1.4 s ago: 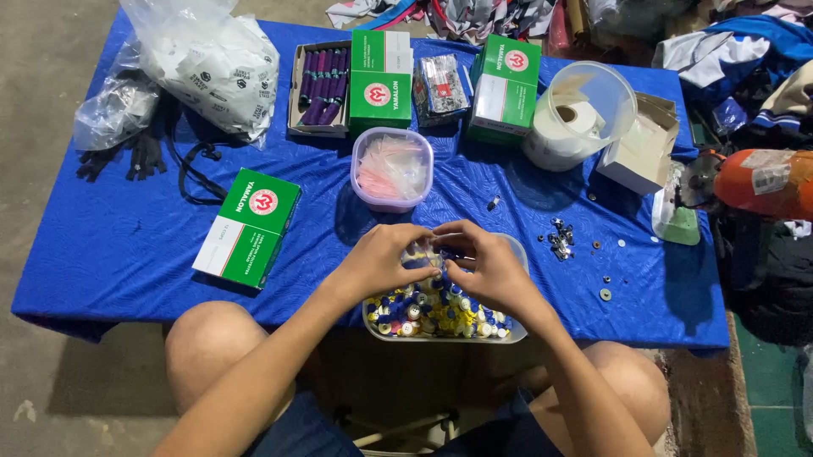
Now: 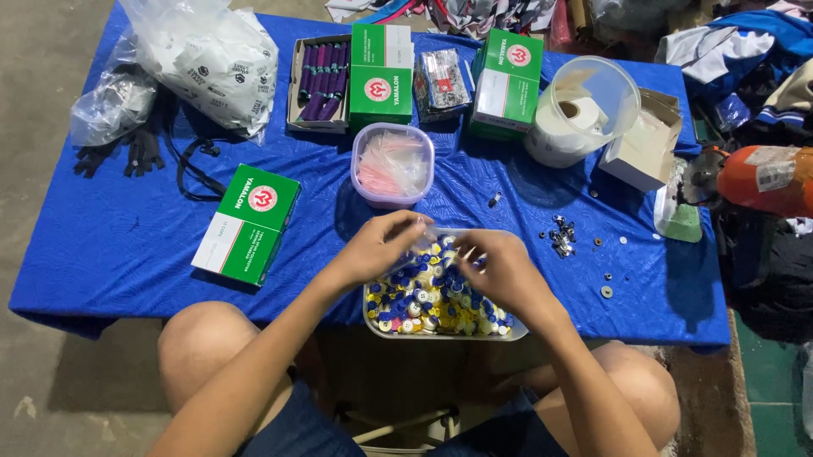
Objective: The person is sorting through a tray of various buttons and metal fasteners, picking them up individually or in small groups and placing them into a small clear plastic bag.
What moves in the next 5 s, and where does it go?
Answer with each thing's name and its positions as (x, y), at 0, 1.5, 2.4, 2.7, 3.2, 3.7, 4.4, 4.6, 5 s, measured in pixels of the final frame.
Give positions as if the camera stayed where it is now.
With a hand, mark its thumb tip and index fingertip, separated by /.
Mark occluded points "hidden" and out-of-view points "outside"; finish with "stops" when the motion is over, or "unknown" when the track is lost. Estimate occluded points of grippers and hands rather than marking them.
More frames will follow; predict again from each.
small clear plastic bag: (426, 237) (417, 240) (416, 242) (417, 244) (417, 245) (415, 245) (415, 261) (413, 251) (410, 238)
left hand: (427, 226)/(435, 221) (439, 250)/(437, 241) (437, 254)/(437, 245) (438, 255)/(440, 246) (435, 253)/(438, 242) (433, 254)/(435, 239) (420, 276)/(423, 263) (425, 265)/(428, 256) (431, 247)/(432, 235)
right hand: (459, 262)/(452, 245) (444, 259)/(440, 245) (448, 260)/(437, 236) (443, 256)/(438, 237) (449, 261)/(434, 240) (458, 252)/(441, 240) (433, 283)/(427, 273) (435, 268)/(430, 259) (429, 254)/(433, 241)

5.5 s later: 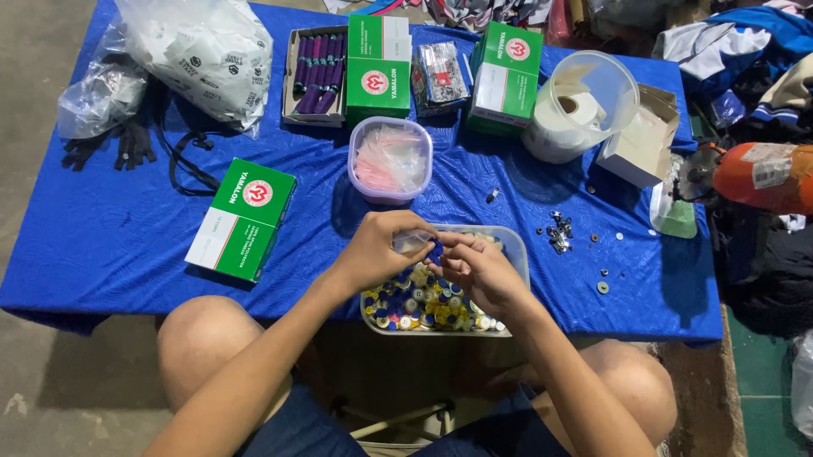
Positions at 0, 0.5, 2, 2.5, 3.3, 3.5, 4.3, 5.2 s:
small clear plastic bag: (412, 240) (409, 237) (429, 248) (430, 248) (429, 247) (430, 246) (398, 217) (390, 214)
left hand: (431, 247)/(439, 235) (433, 248)/(436, 234) (441, 266)/(445, 232) (438, 266)/(442, 231) (438, 262)/(443, 229) (443, 262)/(450, 229) (379, 179)/(402, 183) (421, 226)/(388, 176)
right hand: (443, 252)/(431, 237) (448, 254)/(429, 230) (468, 248)/(445, 225) (450, 251)/(440, 233) (461, 247)/(444, 232) (452, 244)/(446, 233) (428, 275)/(415, 261) (430, 256)/(427, 241)

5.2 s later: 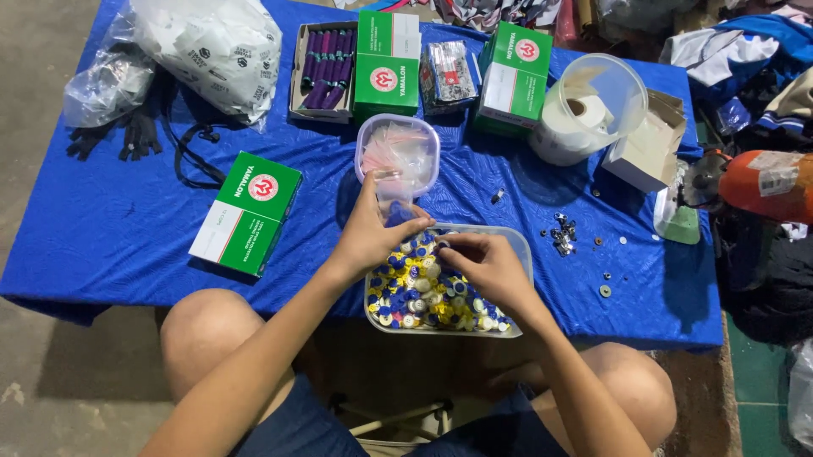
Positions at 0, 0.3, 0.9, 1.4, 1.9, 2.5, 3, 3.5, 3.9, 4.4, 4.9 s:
small clear plastic bag: (398, 212) (417, 217) (438, 231) (442, 237) (447, 234) (446, 237) (445, 237) (444, 233) (445, 236) stops
blue and white button: (442, 246) (448, 245) (463, 227) (458, 231) hidden hidden hidden hidden hidden hidden hidden
left hand: (428, 224)/(397, 174) (432, 239)/(433, 199) (445, 242)/(444, 229) (445, 247)/(457, 213) (448, 249)/(457, 210) (449, 252)/(452, 218) (450, 251)/(455, 216) (453, 251)/(442, 222) (450, 245)/(448, 222) (452, 247)/(446, 222) (454, 252)/(450, 227)
right hand: (436, 255)/(434, 239) (447, 251)/(442, 229) (470, 234)/(466, 214) (464, 237)/(461, 218) (470, 233)/(466, 215) (466, 238)/(453, 224) (466, 237)/(457, 223) (467, 237)/(457, 222) (466, 237)/(456, 220) (466, 238)/(452, 219) (480, 226)/(458, 213)

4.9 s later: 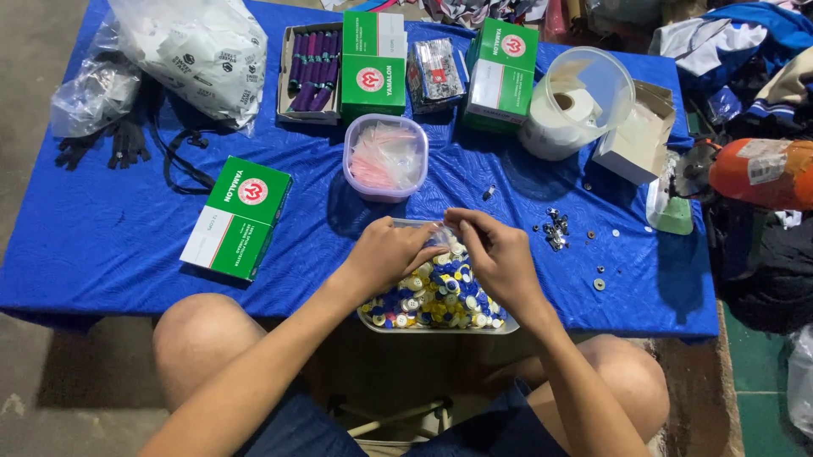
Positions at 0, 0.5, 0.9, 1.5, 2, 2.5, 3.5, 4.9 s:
small clear plastic bag: (437, 236) (435, 235) (441, 235) (440, 234) (441, 237) (439, 236) (413, 211) (413, 221)
left hand: (443, 250)/(439, 225) (440, 247)/(433, 226) (450, 248)/(447, 225) (442, 246)/(429, 237) (444, 248)/(431, 238) (447, 251)/(438, 236) (433, 212)/(429, 209) (435, 223)/(425, 211)
right hand: (466, 223)/(444, 211) (464, 237)/(438, 207) (480, 226)/(456, 193) (463, 238)/(445, 194) (460, 241)/(445, 194) (455, 261)/(445, 194) (466, 273)/(475, 268) (449, 242)/(444, 232)

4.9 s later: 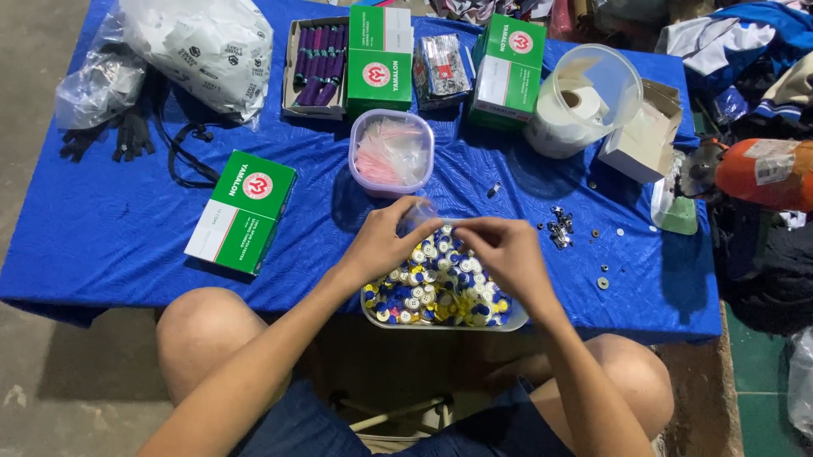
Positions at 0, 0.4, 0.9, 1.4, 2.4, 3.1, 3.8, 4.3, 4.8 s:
small clear plastic bag: (419, 217) (436, 236) (414, 208) (420, 221) (424, 231) (421, 233) (431, 238) stops
left hand: (442, 219)/(432, 207) (453, 251)/(455, 217) (430, 204)/(433, 194) (433, 215)/(436, 207) (445, 242)/(449, 220) (440, 236)/(445, 222) (447, 251)/(453, 227) stops
right hand: (456, 238)/(451, 229) (452, 234)/(450, 223) (468, 243)/(461, 238) (467, 262)/(459, 237) (445, 237)/(442, 224) (443, 237)/(436, 222) (447, 238)/(442, 222) stops

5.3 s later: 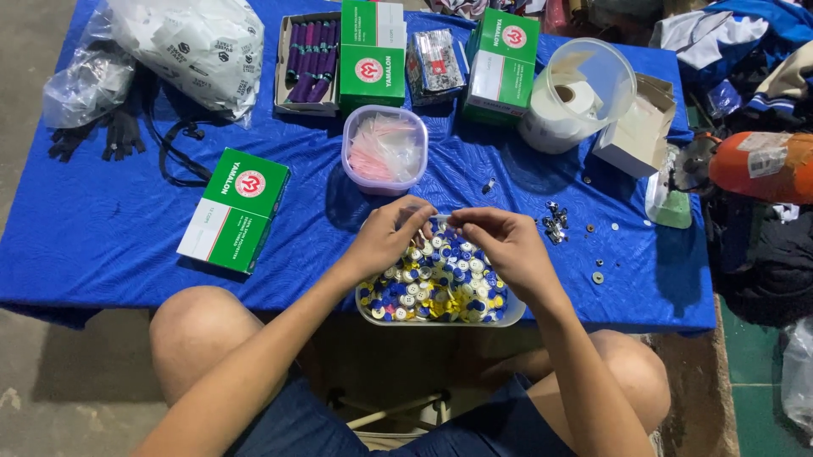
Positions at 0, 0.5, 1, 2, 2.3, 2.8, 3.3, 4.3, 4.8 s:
small clear plastic bag: (420, 226) (423, 236) (435, 215) (421, 211) (412, 204) (415, 219) (420, 227) (421, 237) (426, 245)
left hand: (429, 208)/(437, 214) (426, 205)/(449, 222) (429, 231)/(431, 214) (436, 228)/(434, 213) (441, 224)/(424, 184) (434, 237)/(426, 220) (445, 236)/(442, 224) (440, 249)/(444, 237) (439, 263)/(445, 249)
right hand: (468, 232)/(451, 210) (433, 244)/(432, 227) (467, 224)/(446, 218) (468, 246)/(464, 236) (456, 258)/(451, 235) (453, 244)/(451, 235) (445, 232)/(445, 216) (437, 235)/(432, 221) (432, 250)/(434, 238)

